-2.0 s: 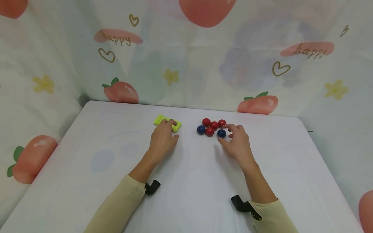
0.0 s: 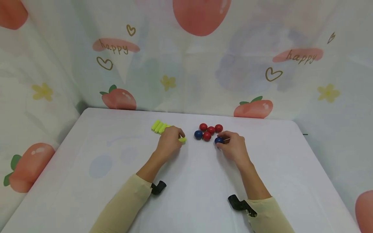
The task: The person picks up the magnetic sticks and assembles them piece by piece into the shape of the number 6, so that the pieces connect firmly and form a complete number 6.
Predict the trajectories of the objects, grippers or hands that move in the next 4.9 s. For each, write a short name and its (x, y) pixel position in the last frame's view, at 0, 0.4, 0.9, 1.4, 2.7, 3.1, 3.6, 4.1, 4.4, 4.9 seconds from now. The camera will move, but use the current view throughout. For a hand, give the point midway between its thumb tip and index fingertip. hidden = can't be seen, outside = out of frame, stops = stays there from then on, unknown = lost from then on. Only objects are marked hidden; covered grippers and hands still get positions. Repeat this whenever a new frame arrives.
blue magnetic ball: (219, 141) (215, 144) (210, 149) (208, 150) stops
yellow-green magnetic stick: (182, 140) (186, 144) (192, 151) (194, 152) stops
left hand: (189, 139) (194, 145) (201, 151) (202, 151) (205, 151) (204, 151) (201, 142) (204, 134) stops
right hand: (224, 139) (220, 142) (215, 148) (213, 150) stops

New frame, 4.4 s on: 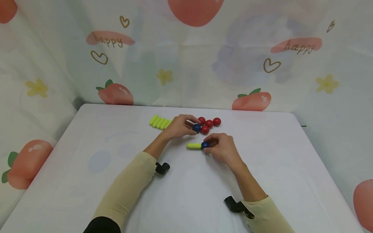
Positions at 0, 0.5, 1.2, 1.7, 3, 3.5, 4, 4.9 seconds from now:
blue magnetic ball: (197, 128) (197, 129) (192, 130) (185, 134) (181, 146) stops
left hand: (205, 128) (204, 129) (201, 131) (193, 134) (189, 145) unknown

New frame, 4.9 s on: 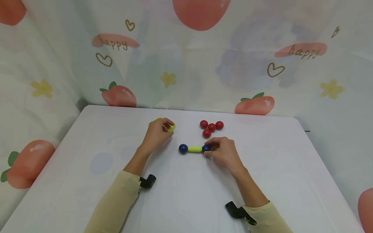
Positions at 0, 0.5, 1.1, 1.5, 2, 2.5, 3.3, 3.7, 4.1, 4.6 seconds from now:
yellow-green magnetic stick: (171, 128) (172, 126) (174, 127) (175, 128) (173, 132) (173, 138) (181, 157) stops
left hand: (179, 129) (180, 127) (181, 127) (181, 128) (180, 132) (180, 139) (187, 153) stops

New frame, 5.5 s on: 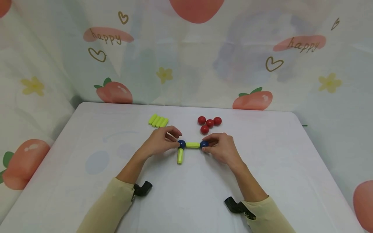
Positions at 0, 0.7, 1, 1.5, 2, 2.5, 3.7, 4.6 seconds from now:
red magnetic ball: (205, 129) (205, 129) (205, 129) (205, 129) (204, 129) (204, 134) (201, 136) (189, 163)
right hand: (209, 144) (209, 144) (209, 144) (209, 140) (212, 130) (211, 132) (208, 134) (196, 162)

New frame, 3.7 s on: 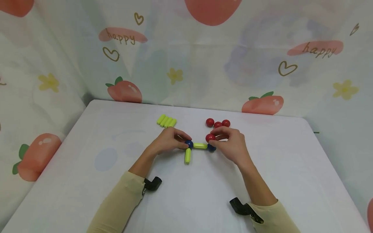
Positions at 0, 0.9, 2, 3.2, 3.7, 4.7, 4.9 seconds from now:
red magnetic ball: (210, 138) (197, 164) (188, 167) stops
left hand: (196, 143) (196, 142) (196, 142) (196, 143) (195, 142) (182, 124) (183, 125)
right hand: (217, 136) (204, 164) (196, 167) (217, 144) stops

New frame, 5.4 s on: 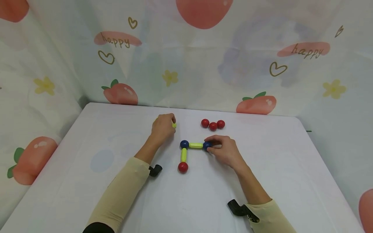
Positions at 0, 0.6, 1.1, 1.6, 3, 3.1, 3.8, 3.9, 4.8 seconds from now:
yellow-green magnetic stick: (174, 126) (173, 136) (172, 154) (177, 167) (182, 174) stops
left hand: (180, 126) (180, 136) (181, 150) (185, 163) (188, 171) (187, 171) (189, 171) (189, 171) (186, 163)

